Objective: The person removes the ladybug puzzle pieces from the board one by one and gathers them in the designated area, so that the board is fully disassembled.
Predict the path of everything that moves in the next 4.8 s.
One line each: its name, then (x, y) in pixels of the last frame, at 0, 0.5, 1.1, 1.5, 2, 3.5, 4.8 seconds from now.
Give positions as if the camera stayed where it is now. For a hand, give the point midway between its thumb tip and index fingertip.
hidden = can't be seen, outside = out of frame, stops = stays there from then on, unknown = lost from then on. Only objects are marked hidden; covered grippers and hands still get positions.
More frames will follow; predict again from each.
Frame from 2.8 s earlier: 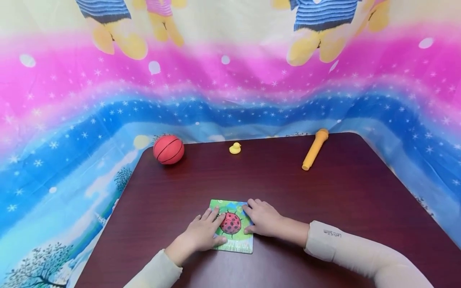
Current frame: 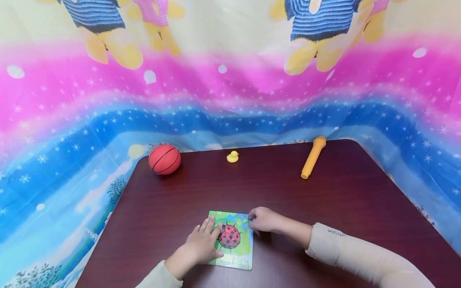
blue and green corner puzzle piece: (243, 222) (243, 222) (243, 222) (243, 222) (243, 222) (243, 224) (297, 198)
right hand: (251, 225) (254, 230) (252, 226) (252, 225) (253, 225) (248, 223) (302, 194)

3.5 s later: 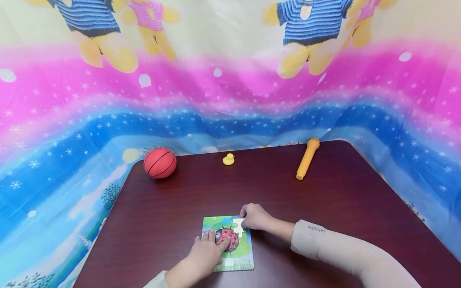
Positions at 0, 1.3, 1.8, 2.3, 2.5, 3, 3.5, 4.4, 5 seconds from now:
blue and green corner puzzle piece: (240, 226) (292, 198) (304, 196) stops
left hand: (230, 252) (228, 247) (228, 247) (230, 247) (233, 247) (229, 242) (223, 241) stops
right hand: (245, 224) (297, 194) (308, 194) (306, 193) (301, 192) (238, 225) (233, 228) (236, 210) (237, 211)

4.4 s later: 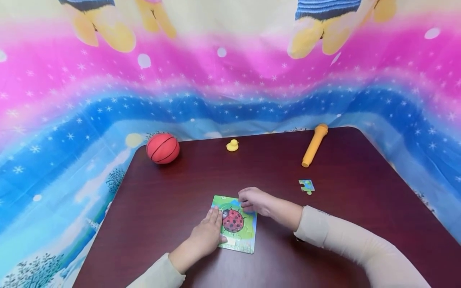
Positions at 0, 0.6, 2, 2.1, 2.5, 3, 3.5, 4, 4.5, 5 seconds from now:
blue, green and red edge puzzle piece: (235, 206) (235, 206) (232, 207) (232, 206) (250, 184) (258, 182) stops
right hand: (241, 199) (242, 200) (237, 207) (238, 205) (255, 183) (263, 180) (263, 180) (237, 203) (225, 222) (222, 221)

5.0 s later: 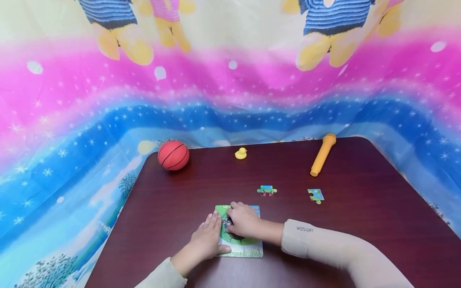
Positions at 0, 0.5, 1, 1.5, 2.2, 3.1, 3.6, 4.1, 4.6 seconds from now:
green corner puzzle piece: (223, 213) (223, 213) (223, 213) (223, 213) (223, 213) (223, 213) (223, 213) (223, 213) (227, 196)
right hand: (231, 227) (228, 220) (231, 230) (230, 222) (232, 226) (232, 225) (230, 221) (228, 214) (230, 194)

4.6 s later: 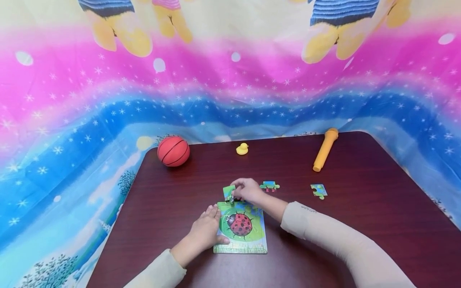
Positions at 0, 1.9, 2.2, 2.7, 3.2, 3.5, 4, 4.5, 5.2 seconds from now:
blue and green corner puzzle piece: (319, 190) hidden (303, 184) stops
green corner puzzle piece: (229, 193) (238, 183) stops
left hand: (227, 227) (228, 226) (228, 226) (228, 227) (239, 234) (241, 239) (242, 241) (236, 232) (236, 232)

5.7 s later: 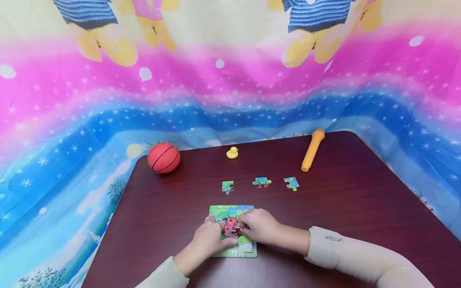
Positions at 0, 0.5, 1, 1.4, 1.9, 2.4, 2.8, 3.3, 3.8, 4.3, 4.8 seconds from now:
red and green edge puzzle piece: (241, 227) (240, 224) (245, 214) (240, 222) (239, 223) (241, 223) (240, 223) (268, 206) (301, 203) stops
light green grass puzzle piece: (245, 243) (244, 239) (242, 229) (243, 238) stops
right hand: (247, 230) (244, 221) (251, 211) (247, 220) (245, 222) (247, 220) (246, 220) (272, 201) (305, 196) (273, 214) (247, 238)

